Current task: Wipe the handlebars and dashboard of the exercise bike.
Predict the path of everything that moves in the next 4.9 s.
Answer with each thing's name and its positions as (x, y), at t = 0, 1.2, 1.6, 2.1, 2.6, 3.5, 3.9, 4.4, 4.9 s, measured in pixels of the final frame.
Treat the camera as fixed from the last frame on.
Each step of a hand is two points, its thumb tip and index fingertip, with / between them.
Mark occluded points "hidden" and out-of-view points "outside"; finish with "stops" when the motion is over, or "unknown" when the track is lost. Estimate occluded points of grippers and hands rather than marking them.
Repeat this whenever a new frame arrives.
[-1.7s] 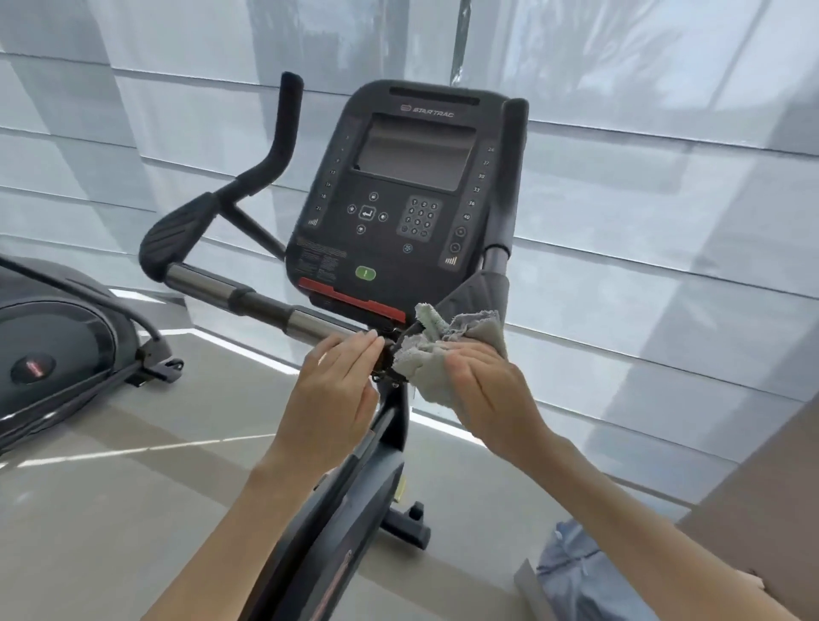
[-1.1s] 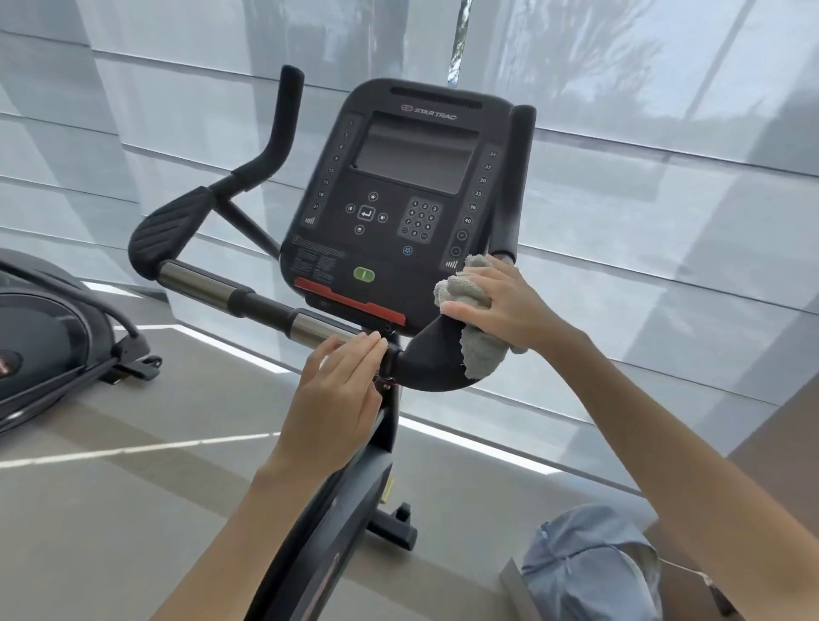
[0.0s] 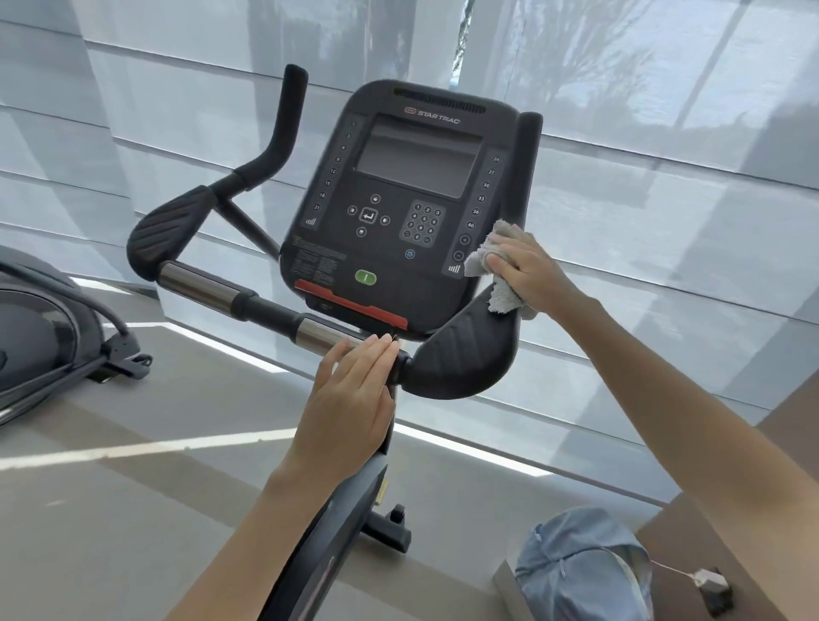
grey cleaning cloth: (499, 266) (442, 367) (477, 319) (451, 372) (504, 289) (476, 347) (434, 371) (469, 306) (415, 374)
left hand: (385, 380)/(391, 349) (378, 392)/(381, 356) (391, 404)/(397, 359) (380, 409)/(387, 362) (390, 400)/(401, 348) (352, 406)/(378, 353) (324, 391)/(346, 341) (330, 385)/(350, 334) (328, 385)/(349, 334)
right hand: (490, 261)/(484, 267) (435, 407)/(427, 397) (466, 295)/(459, 280) (425, 397)/(413, 379) (501, 274)/(494, 268) (472, 344)/(510, 332) (402, 384)/(440, 358) (455, 292)/(463, 299) (411, 392)/(409, 362)

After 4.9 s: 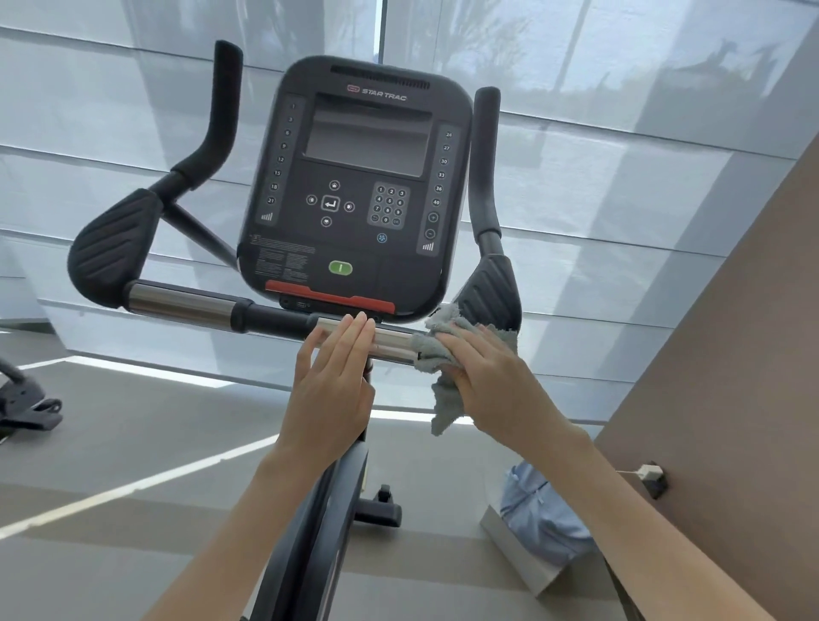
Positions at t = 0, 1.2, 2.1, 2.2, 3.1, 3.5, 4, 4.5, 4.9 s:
grey cleaning cloth: (448, 352) (323, 332) (278, 311) (276, 310) (308, 324) (355, 338) (318, 321) (267, 328) (349, 343)
left hand: (356, 382)/(368, 327) (279, 374)/(283, 321) (234, 393)/(225, 337) (231, 395)/(219, 339) (265, 384)/(265, 325) (263, 383)/(267, 321) (248, 390)/(249, 332) (211, 421)/(205, 362) (250, 409)/(247, 349)
right hand: (450, 370)/(438, 343) (294, 303)/(278, 305) (243, 333)/(236, 283) (252, 334)/(240, 286) (284, 325)/(300, 299) (355, 330)/(361, 311) (311, 349)/(305, 300) (246, 311)/(276, 312) (360, 336)/(374, 325)

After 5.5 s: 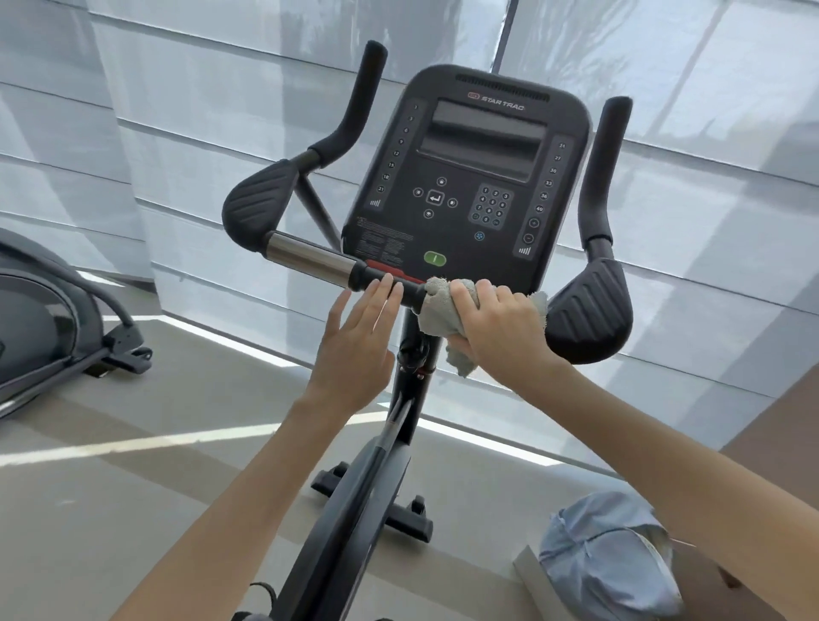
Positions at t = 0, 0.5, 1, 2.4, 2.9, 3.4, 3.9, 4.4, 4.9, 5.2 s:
grey cleaning cloth: (450, 314) (447, 329) (453, 324) (445, 329) (474, 326) (606, 265) (566, 302) (624, 279) (608, 326) (599, 339)
left hand: (378, 348)/(392, 290) (377, 335)/(390, 287) (379, 325)/(392, 283) (402, 329)/(394, 284) (395, 324)/(390, 281) (446, 338)/(439, 296) (486, 342)/(479, 310) (519, 360)/(521, 320) (522, 367)/(524, 318) (515, 365)/(527, 316)
right hand: (451, 329)/(466, 289) (445, 320)/(450, 279) (445, 325)/(462, 280) (432, 332)/(434, 278) (474, 336)/(464, 291) (612, 259)/(589, 236) (538, 304)/(535, 312) (638, 256)/(624, 247) (618, 324)/(607, 297) (598, 348)/(601, 316)

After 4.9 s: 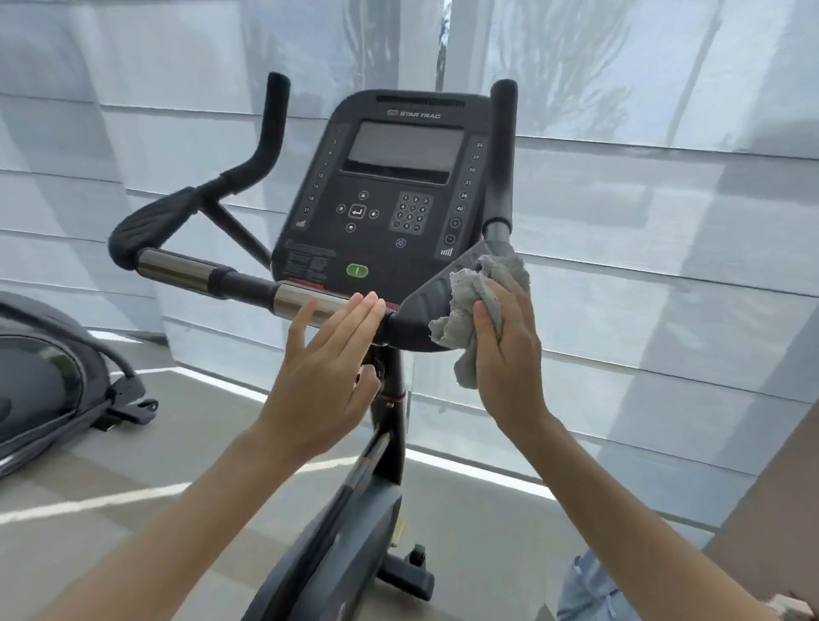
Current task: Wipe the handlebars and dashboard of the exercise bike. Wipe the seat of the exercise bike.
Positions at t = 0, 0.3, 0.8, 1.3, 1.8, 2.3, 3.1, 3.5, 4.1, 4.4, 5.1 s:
grey cleaning cloth: (476, 307) (458, 320) (421, 327) (464, 330) (496, 281) (456, 326) outside outside outside outside outside
left hand: (370, 360)/(379, 307) (362, 358)/(379, 303) (352, 361)/(377, 311) (352, 366)/(374, 311) (363, 373)/(378, 310) (364, 385)/(374, 308) unknown
right hand: (482, 301)/(474, 275) (454, 330)/(458, 294) (404, 336)/(398, 307) (469, 334)/(461, 297) (490, 262)/(483, 250) (433, 339)/(449, 306) outside unknown

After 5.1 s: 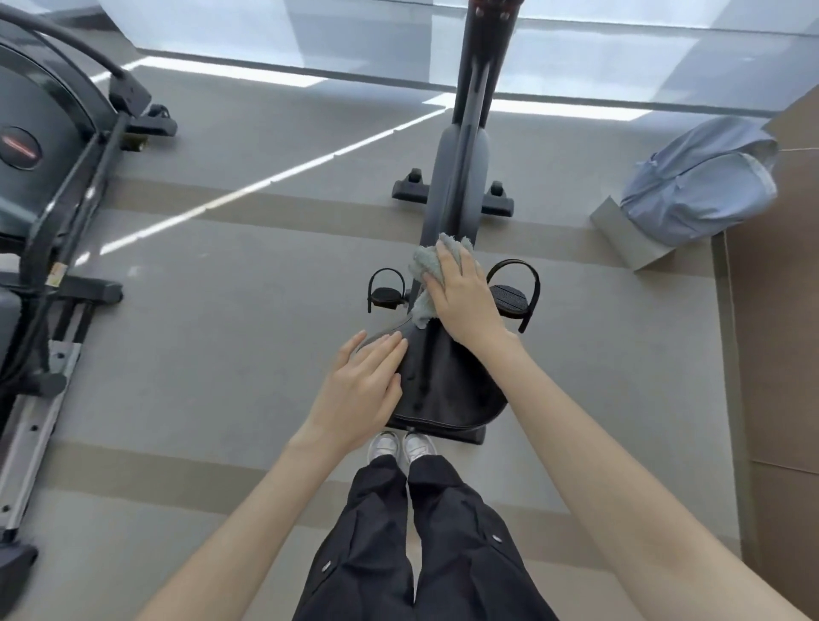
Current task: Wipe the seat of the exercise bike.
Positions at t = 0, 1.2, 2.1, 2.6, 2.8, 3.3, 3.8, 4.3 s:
grey cleaning cloth: (435, 271) (448, 333) (466, 368) (432, 274) (444, 300) (449, 342) (438, 292) (487, 388)
left hand: (393, 371)/(399, 345) (384, 355)/(397, 342) (386, 361)/(397, 344) (382, 363)/(397, 344) (383, 364)/(398, 344) (383, 360)/(397, 342) (384, 361)/(397, 344) (420, 357)/(432, 333)
right hand: (427, 275)/(442, 244) (435, 340)/(454, 297) (458, 365)/(480, 326) (427, 251)/(439, 250) (440, 301)/(471, 276) (428, 335)/(448, 293) (437, 278)/(473, 255) (483, 386)/(501, 353)

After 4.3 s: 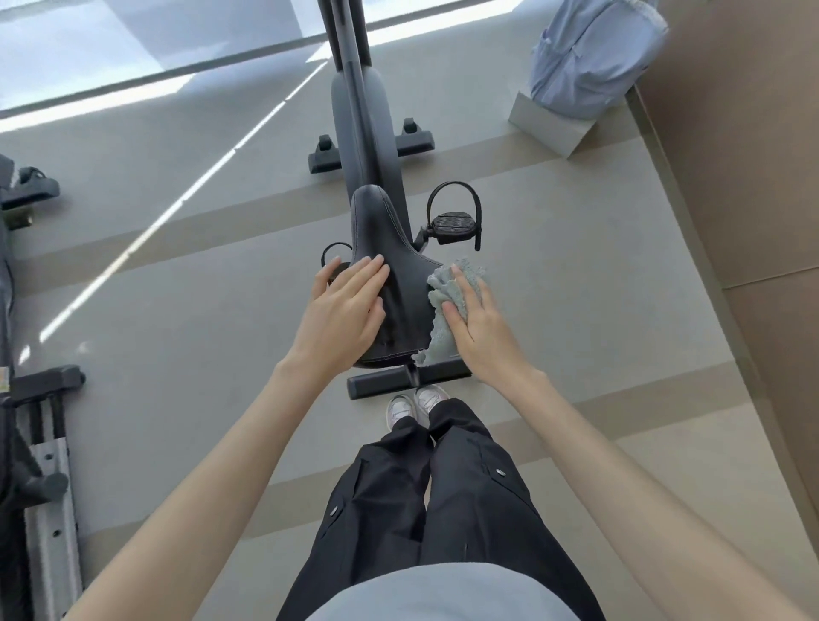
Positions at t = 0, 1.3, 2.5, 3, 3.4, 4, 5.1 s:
grey cleaning cloth: (450, 301) (414, 284) (448, 299) (438, 297) (408, 311) (436, 299) (388, 317)
left hand: (373, 295)/(378, 270) (335, 284)/(336, 251) (378, 262)/(386, 236) (353, 266)/(375, 244) (353, 263)/(377, 244) (357, 261)/(377, 242) (331, 239)/(367, 235)
right hand: (445, 300)/(452, 264) (399, 294)/(404, 251) (440, 288)/(442, 259) (441, 264)/(452, 269) (395, 306)/(430, 286) (439, 283)/(469, 271) (376, 297)/(423, 300)

